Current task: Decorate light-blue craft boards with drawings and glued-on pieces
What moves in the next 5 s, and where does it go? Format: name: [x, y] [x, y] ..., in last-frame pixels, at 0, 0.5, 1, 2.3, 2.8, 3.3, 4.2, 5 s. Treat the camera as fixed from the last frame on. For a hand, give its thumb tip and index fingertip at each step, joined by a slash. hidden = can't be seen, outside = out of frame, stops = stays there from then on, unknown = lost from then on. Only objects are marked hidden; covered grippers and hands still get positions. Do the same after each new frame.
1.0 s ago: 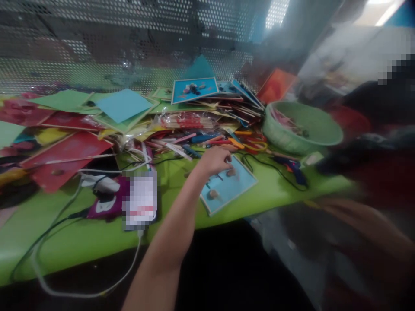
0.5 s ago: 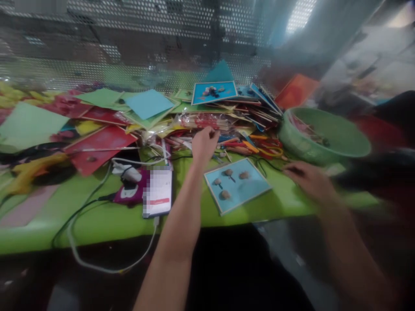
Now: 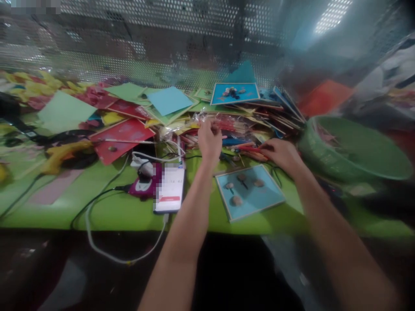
orange marker pen: hidden hidden hidden hidden [255, 134] [276, 144] [289, 151] [268, 165]
right hand: [261, 150]/[258, 150] [234, 158]/[233, 158] [217, 160]/[219, 158] [245, 146]/[245, 148] [254, 136]/[255, 135] [284, 135]/[279, 142] [305, 143]/[304, 150] [261, 163]/[264, 165]

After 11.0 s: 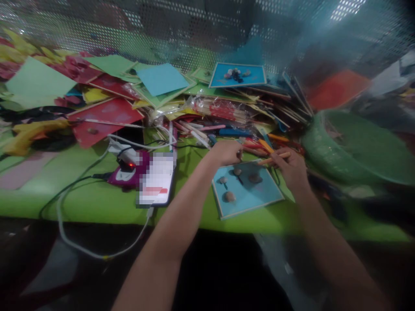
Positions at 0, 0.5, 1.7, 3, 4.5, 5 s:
orange marker pen: [275, 158] [275, 159] [276, 159] [287, 155] [267, 162] [269, 160]
right hand: [270, 154]/[272, 157] [271, 153]/[275, 157] [273, 151]/[278, 157] [291, 147]/[293, 153] [262, 160]/[265, 161] [266, 157]/[268, 160]

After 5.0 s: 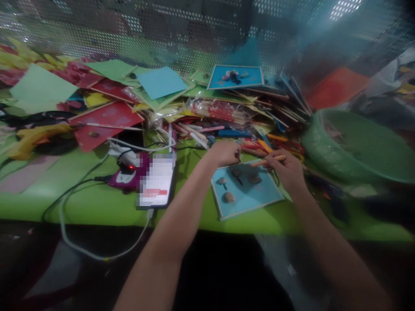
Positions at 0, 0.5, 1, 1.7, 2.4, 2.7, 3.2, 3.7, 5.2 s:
orange marker pen: [268, 161] [265, 161] [265, 164] [264, 161] [264, 166] [277, 159] [278, 157] [277, 159] [279, 142]
left hand: [236, 161]/[237, 159] [236, 161]/[238, 159] [236, 161]/[238, 159] [235, 160]/[238, 159] [236, 161]/[238, 158] [236, 161]/[238, 159] [235, 161]/[238, 160] [235, 161]/[238, 160] [247, 144]/[257, 139]
right hand: [265, 157]/[267, 160] [259, 160]/[262, 161] [259, 161]/[263, 163] [260, 160]/[261, 161] [258, 163]/[262, 165] [273, 155]/[277, 158] [275, 153]/[278, 155] [272, 153]/[276, 156] [289, 139]/[291, 139]

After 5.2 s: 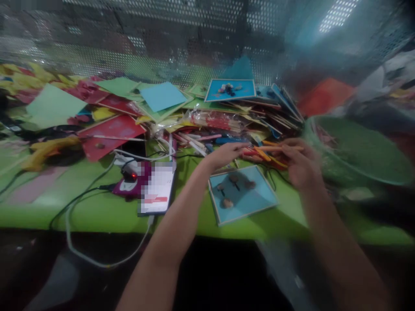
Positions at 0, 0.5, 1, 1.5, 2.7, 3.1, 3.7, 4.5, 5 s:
orange marker pen: [272, 149] [260, 152] [260, 155] [258, 150] [321, 182] hidden hidden hidden hidden
dark blue hot glue gun: [325, 195] [325, 195] [325, 195] [325, 195] [325, 195] [331, 192] [346, 151] [298, 159] [293, 159]
small brownish decorative piece: hidden hidden hidden hidden hidden [257, 152] [254, 141] [259, 147] [262, 148]
left hand: [243, 151]/[252, 146] [249, 155]/[255, 147] [251, 160]/[260, 153] [246, 152]/[252, 146] [235, 180]/[236, 179] [257, 156]/[257, 152] [258, 144]/[255, 140] [260, 147]/[259, 145] [262, 146]/[259, 145]
right hand: [280, 146]/[282, 146] [272, 148]/[273, 149] [269, 150]/[269, 154] [269, 146]/[267, 148] [334, 197]/[339, 199] [330, 202]/[343, 200] [333, 159]/[316, 161] [296, 166]/[286, 170] [292, 168]/[283, 172]

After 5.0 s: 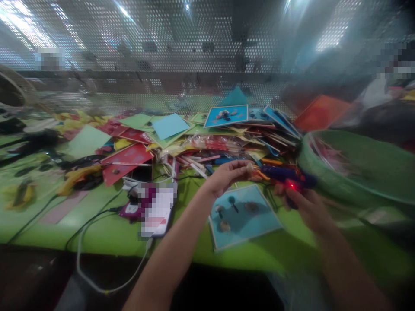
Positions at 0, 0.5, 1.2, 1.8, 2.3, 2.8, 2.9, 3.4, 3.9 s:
dark blue hot glue gun: [290, 178] [290, 178] [290, 178] [289, 178] [292, 177] [288, 178] [288, 178] [307, 175] hidden
small brownish decorative piece: [254, 169] [254, 169] [254, 168] [253, 169] [252, 168] [251, 168] [251, 168] [242, 172] [235, 195]
left hand: [252, 168]/[252, 166] [254, 170]/[254, 166] [252, 169]/[253, 165] [251, 168]/[252, 164] [252, 169]/[253, 165] [251, 167]/[251, 164] [251, 167]/[251, 164] [245, 180]/[245, 174] [231, 198]/[235, 199]
right hand: [286, 188]/[280, 192] [285, 188]/[281, 194] [285, 189]/[280, 194] [283, 189]/[279, 194] [284, 187]/[280, 193] [283, 189]/[279, 195] [282, 189]/[279, 195] [305, 186]/[294, 193] unknown

